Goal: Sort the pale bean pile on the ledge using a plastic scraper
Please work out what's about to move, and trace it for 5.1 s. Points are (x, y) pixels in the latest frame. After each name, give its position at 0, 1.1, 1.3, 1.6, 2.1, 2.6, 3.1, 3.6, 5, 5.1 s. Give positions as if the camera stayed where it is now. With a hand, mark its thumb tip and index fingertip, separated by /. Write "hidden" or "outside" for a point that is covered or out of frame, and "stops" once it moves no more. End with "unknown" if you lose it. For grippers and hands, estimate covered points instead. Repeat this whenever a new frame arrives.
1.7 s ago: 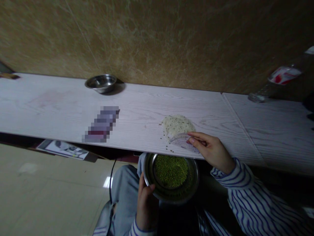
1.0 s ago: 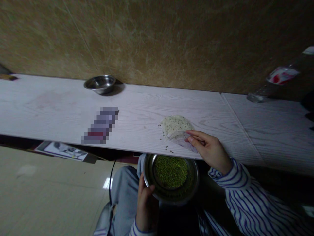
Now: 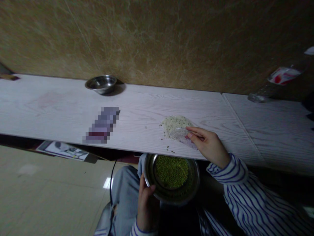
clear plastic scraper: (183, 136) (183, 140) (181, 141) (180, 141) (176, 142) (178, 139) (179, 135) (172, 132) (190, 138) (187, 138)
right hand: (186, 134)/(183, 129) (185, 136)/(182, 132) (184, 137)/(180, 133) (183, 139)/(179, 133) (180, 138)/(175, 134) (183, 137)/(178, 131) (184, 133)/(178, 128) (175, 129)/(169, 125) (193, 134)/(189, 130) (190, 135)/(187, 131)

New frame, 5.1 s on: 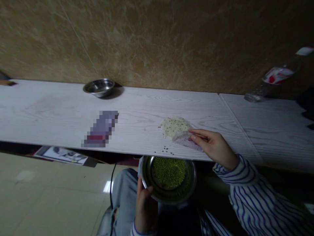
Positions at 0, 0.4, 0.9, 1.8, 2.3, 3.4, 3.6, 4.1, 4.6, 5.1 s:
clear plastic scraper: (186, 140) (185, 141) (175, 139) (179, 131) (175, 131) (182, 140) (184, 136) (181, 137) stops
right hand: (189, 136)/(185, 133) (189, 139)/(184, 134) (180, 137)/(175, 131) (184, 127)/(178, 122) (179, 127)/(173, 124) (186, 136)/(181, 133) (187, 133)/(183, 130) (184, 134)/(179, 131) (184, 133)/(179, 130) (184, 132)/(179, 128)

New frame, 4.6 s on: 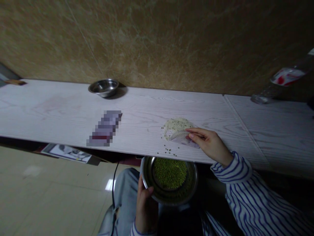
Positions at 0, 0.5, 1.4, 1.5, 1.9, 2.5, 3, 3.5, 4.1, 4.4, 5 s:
clear plastic scraper: (184, 138) (183, 136) (181, 135) (180, 137) (183, 137) (178, 136) (175, 137) (185, 133) (182, 133) (177, 134) (174, 139)
right hand: (187, 134)/(182, 131) (187, 133)/(182, 129) (185, 132)/(178, 128) (184, 134)/(177, 130) (185, 133)/(181, 130) (183, 133)/(177, 129) (179, 134)/(173, 130) (188, 129)/(184, 126) (185, 130)/(180, 126) (182, 130)/(176, 127) (178, 135)/(172, 131)

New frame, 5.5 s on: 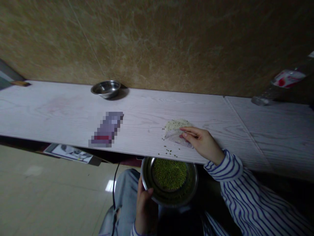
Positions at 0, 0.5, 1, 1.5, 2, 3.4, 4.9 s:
clear plastic scraper: (178, 137) (181, 135) (178, 136) (177, 136) (179, 134) (191, 146) (169, 151)
left hand: (150, 186)/(145, 167) (150, 185)/(145, 167) (150, 185)/(146, 168) (150, 185)/(146, 168) (150, 185)/(146, 168) (152, 185)/(149, 169) (144, 190)/(144, 171)
right hand: (181, 134)/(177, 130) (184, 132)/(179, 128) (183, 133)/(177, 129) (181, 133)/(176, 129) (181, 131)/(176, 127) (195, 143)/(190, 138) (170, 143)/(164, 143)

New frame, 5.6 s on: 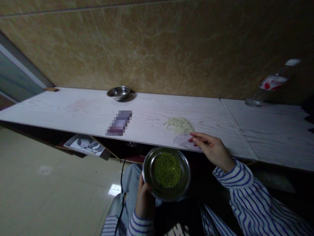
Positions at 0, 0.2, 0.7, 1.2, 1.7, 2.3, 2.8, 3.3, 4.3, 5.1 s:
clear plastic scraper: (187, 142) (196, 142) (212, 138) (214, 130) (212, 128) (209, 133) (194, 126) (182, 123) (183, 118) (185, 118)
steel bowl of green mung beans: (167, 173) (170, 176) (172, 172) (175, 166) (175, 164) (175, 168) (175, 164) stops
left hand: (153, 182)/(150, 166) (154, 183)/(152, 167) (156, 175)/(155, 162) (161, 169)/(158, 157) (161, 164)/(160, 155) (161, 170)/(158, 159) (160, 166)/(157, 154) stops
right hand: (191, 138)/(187, 134) (201, 138)/(197, 134) (216, 135)/(213, 132) (218, 129)/(219, 126) (217, 129)/(220, 125) (214, 133)/(213, 127) (196, 125)/(195, 120) (183, 122)/(181, 117) (184, 117)/(182, 113) (187, 115)/(183, 111)

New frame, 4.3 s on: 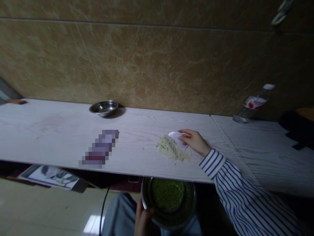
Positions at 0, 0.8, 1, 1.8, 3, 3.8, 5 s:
clear plastic scraper: (178, 139) (180, 138) (172, 128) (157, 143) (175, 149) (172, 158) (173, 164)
pile of pale grains mixed with green beans: (172, 148) (172, 148) (172, 149) (171, 151) (169, 154) stops
left hand: (150, 206)/(145, 186) (151, 208)/(146, 186) (149, 208)/(145, 188) (146, 210)/(142, 192) (150, 208)/(146, 186) stops
right hand: (179, 138)/(176, 133) (181, 136)/(178, 130) (174, 126)/(170, 123) (157, 140)/(152, 139) (180, 146)/(174, 142) (179, 156)/(172, 152) (180, 162)/(172, 159)

